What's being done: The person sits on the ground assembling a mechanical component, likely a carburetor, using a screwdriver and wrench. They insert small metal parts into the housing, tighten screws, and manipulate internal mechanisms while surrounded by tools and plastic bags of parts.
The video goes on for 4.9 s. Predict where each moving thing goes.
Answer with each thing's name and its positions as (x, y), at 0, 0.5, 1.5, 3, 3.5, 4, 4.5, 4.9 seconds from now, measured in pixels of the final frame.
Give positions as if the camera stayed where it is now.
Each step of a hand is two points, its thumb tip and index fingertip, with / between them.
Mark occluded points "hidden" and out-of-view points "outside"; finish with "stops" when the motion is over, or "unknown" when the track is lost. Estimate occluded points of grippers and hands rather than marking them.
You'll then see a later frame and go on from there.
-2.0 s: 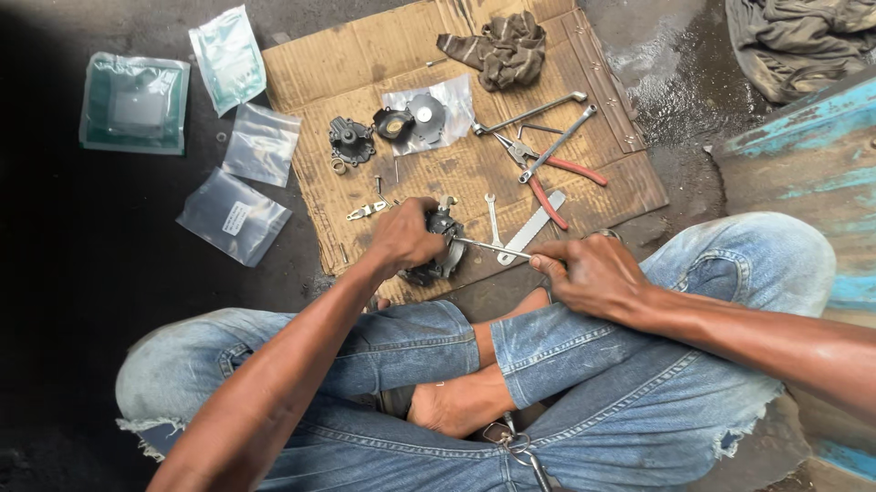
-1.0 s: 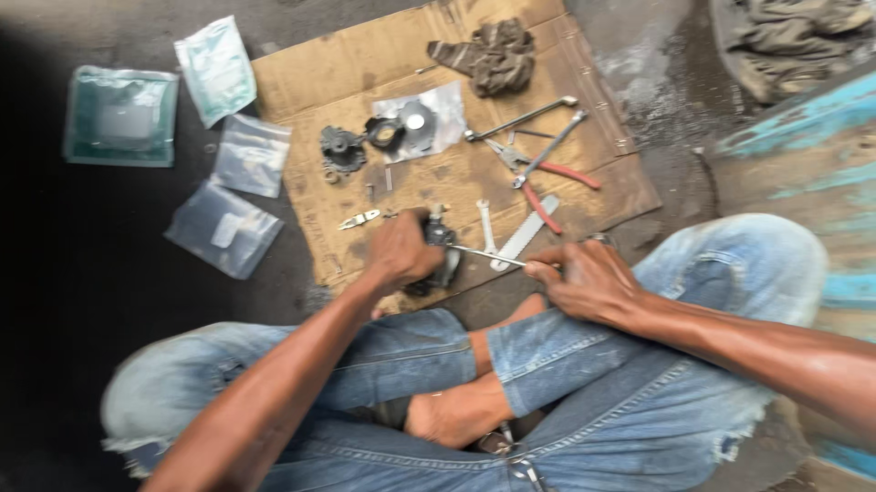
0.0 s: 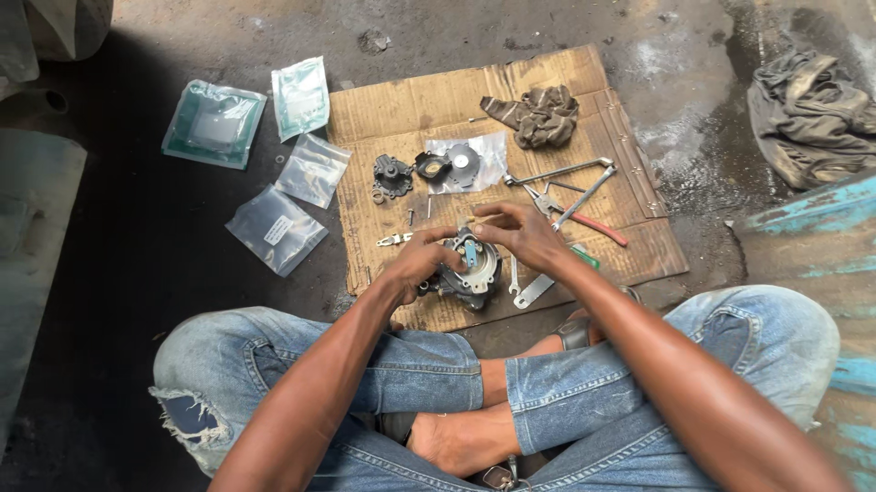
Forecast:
dark metal carburetor housing: (465, 269) (467, 275) (470, 277) (471, 281) (470, 279) (472, 292) (472, 301) (469, 280)
black rubber diaphragm with metal centre: (461, 161) (461, 161) (461, 161) (460, 165) (509, 225) (476, 285) (482, 303) (526, 264)
left hand: (462, 268)/(464, 233) (461, 275)/(468, 244) (464, 273)/(470, 242) (467, 257)/(454, 243) (471, 250)/(465, 254) (474, 257)/(465, 258) (483, 265)/(469, 267) (472, 250)/(457, 252)
right hand: (476, 232)/(476, 214) (476, 239)/(474, 229) (472, 252)/(474, 235) (464, 175)/(465, 139) (527, 231)/(522, 221) (486, 284)/(493, 264) (506, 312)/(501, 298) (540, 266)/(532, 257)

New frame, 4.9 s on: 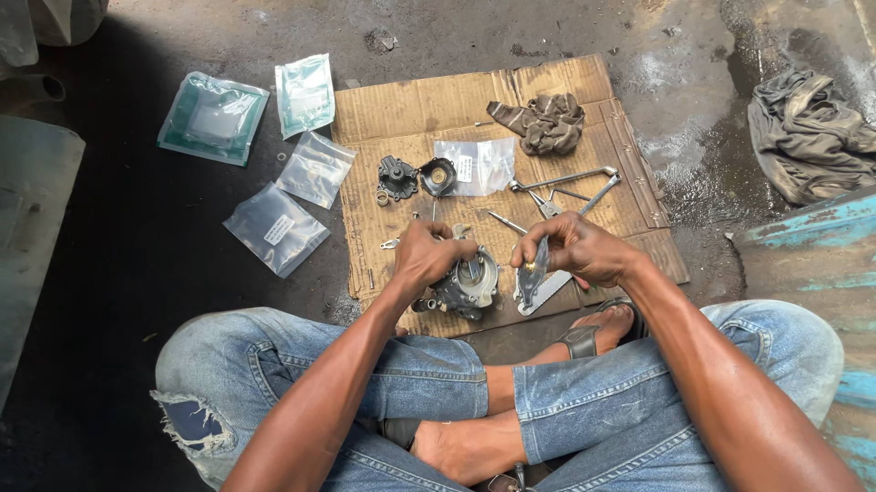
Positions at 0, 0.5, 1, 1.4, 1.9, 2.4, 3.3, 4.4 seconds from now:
dark metal carburetor housing: (465, 284) (457, 296) (464, 298) (465, 292) (459, 291) (453, 289) (462, 282) (426, 262)
black rubber diaphragm with metal centre: (531, 269) (485, 290) (485, 282) (481, 278) (470, 278) (464, 277) (470, 266) (456, 258)
left hand: (470, 253)/(454, 255) (480, 252)/(444, 261) (478, 257)/(452, 268) (471, 251)/(467, 257) (453, 249)/(456, 253) (446, 247)/(448, 255) (452, 239)/(457, 248) (400, 199)/(375, 172)
right hand: (538, 271)/(530, 262) (489, 287)/(485, 275) (491, 275)/(491, 265) (490, 275)/(487, 250) (473, 284)/(478, 255) (467, 282)/(473, 251) (489, 298)/(478, 233) (507, 257)/(502, 227)

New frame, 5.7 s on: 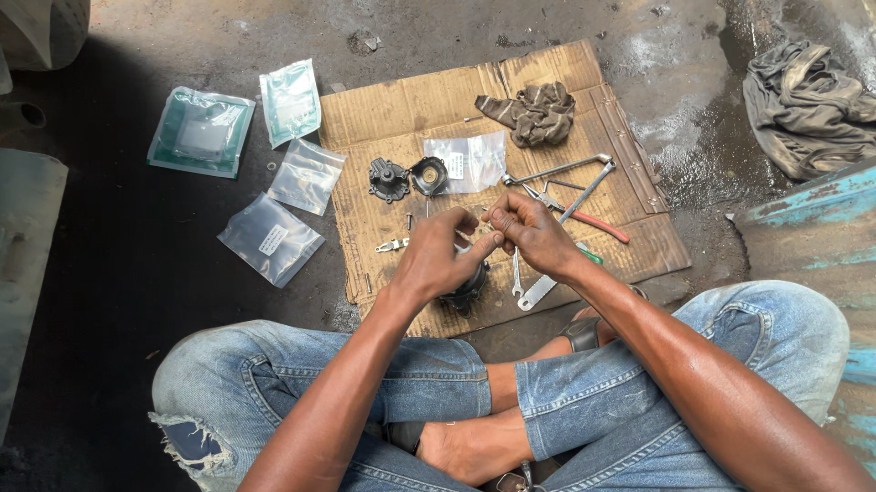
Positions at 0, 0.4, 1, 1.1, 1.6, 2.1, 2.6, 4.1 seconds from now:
small metal coil spring: (485, 228) (488, 233) (506, 254) (508, 254) (515, 253) (514, 258) (507, 254) (500, 265)
left hand: (494, 238)/(474, 230) (496, 241)/(487, 236) (514, 265)/(492, 263) (516, 263)/(493, 264) (521, 269)/(491, 268) (517, 277)/(485, 275) (508, 269)/(486, 266) (493, 279)/(485, 270)
right hand: (490, 212)/(489, 223) (488, 215)/(495, 228) (484, 219)/(523, 244) (487, 224)/(524, 243) (502, 233)/(534, 235) (504, 237)/(536, 238) (486, 223)/(509, 246) (521, 246)/(551, 272)

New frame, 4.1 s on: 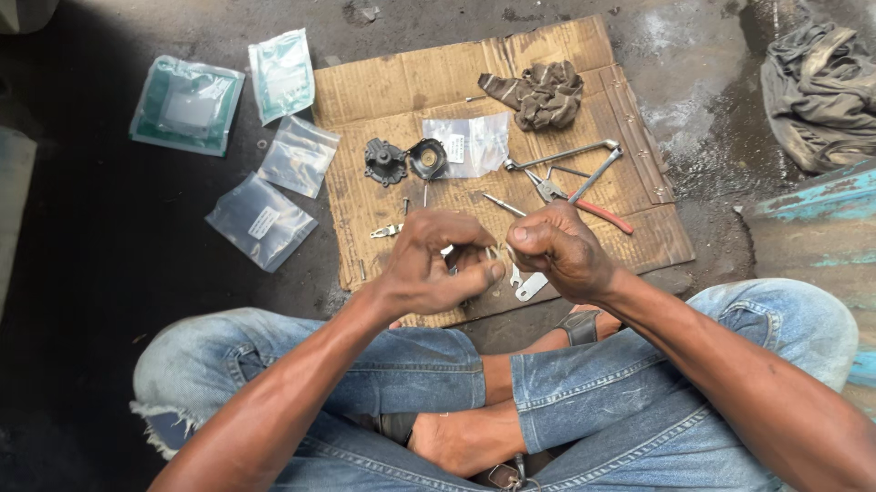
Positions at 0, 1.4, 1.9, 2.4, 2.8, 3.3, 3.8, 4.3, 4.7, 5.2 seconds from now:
dark metal carburetor housing: (425, 257) (425, 257) (448, 267) (458, 276) (454, 277) stops
black rubber diaphragm with metal centre: hidden (446, 242) (450, 240) (470, 250) (470, 249) (469, 250) (469, 249) (470, 248) (471, 248) (477, 245)
small metal coil spring: (500, 254) (528, 186) (512, 209) (477, 245) stops
left hand: (492, 269)/(484, 258) (403, 248)/(409, 218) (443, 287)/(422, 249) (459, 290)/(438, 240) (457, 290)/(438, 242) (459, 295)/(440, 242) (460, 295)/(439, 242) (457, 289)/(436, 243) (460, 292)/(435, 246) (463, 290)/(445, 233)
right hand: (522, 235)/(552, 262) (522, 201)/(518, 177) (503, 229)/(500, 201) (489, 251)/(476, 234) (487, 251)/(475, 234) (487, 254)/(472, 236) (481, 258)/(470, 238) (491, 252)/(474, 231) (485, 257)/(474, 227) (412, 171)/(403, 141)

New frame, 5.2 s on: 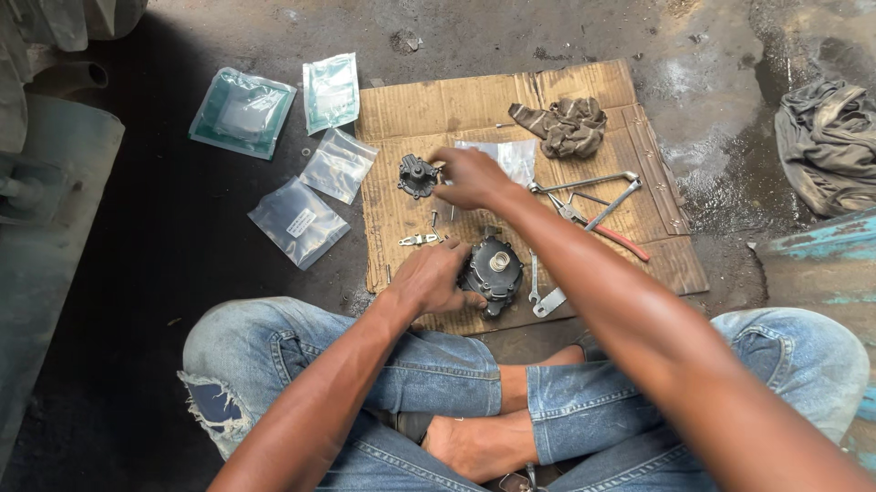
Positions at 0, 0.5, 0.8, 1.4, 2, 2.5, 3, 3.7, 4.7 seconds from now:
dark ribbed metal cover: (418, 175) (429, 160) (549, 206) (541, 231) (502, 260) (493, 268) stops
right hand: (438, 190)/(431, 162) (435, 168)/(422, 153) (583, 185)/(559, 188) (563, 231)/(537, 193) (522, 257)/(509, 222) (512, 273)/(493, 242) (512, 269)/(494, 239) (514, 275)/(496, 255) (510, 273)/(495, 249)

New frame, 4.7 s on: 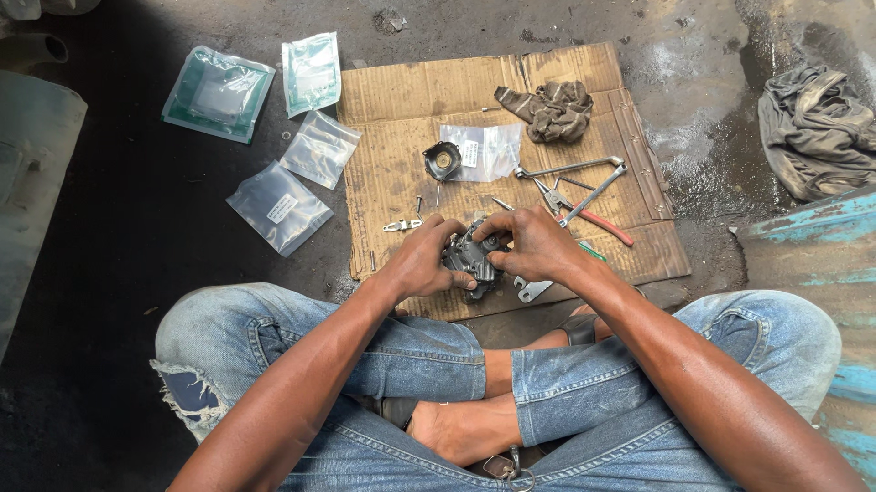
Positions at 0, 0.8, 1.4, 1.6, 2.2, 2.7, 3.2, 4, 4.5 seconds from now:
left hand: (473, 291)/(461, 230) (478, 291)/(461, 225) (479, 295)/(464, 223) (481, 297)/(467, 223) (495, 296)/(472, 229) (500, 296)/(489, 253) (501, 297)/(480, 243) (486, 294)/(470, 222) (479, 294)/(465, 224)
right hand: (495, 261)/(480, 236) (492, 260)/(479, 236) (491, 261)/(478, 235) (492, 251)/(486, 222) (430, 240)/(428, 224) (431, 251)/(424, 233) (425, 240)/(426, 237) (525, 221)/(523, 215) (508, 254)/(508, 245)

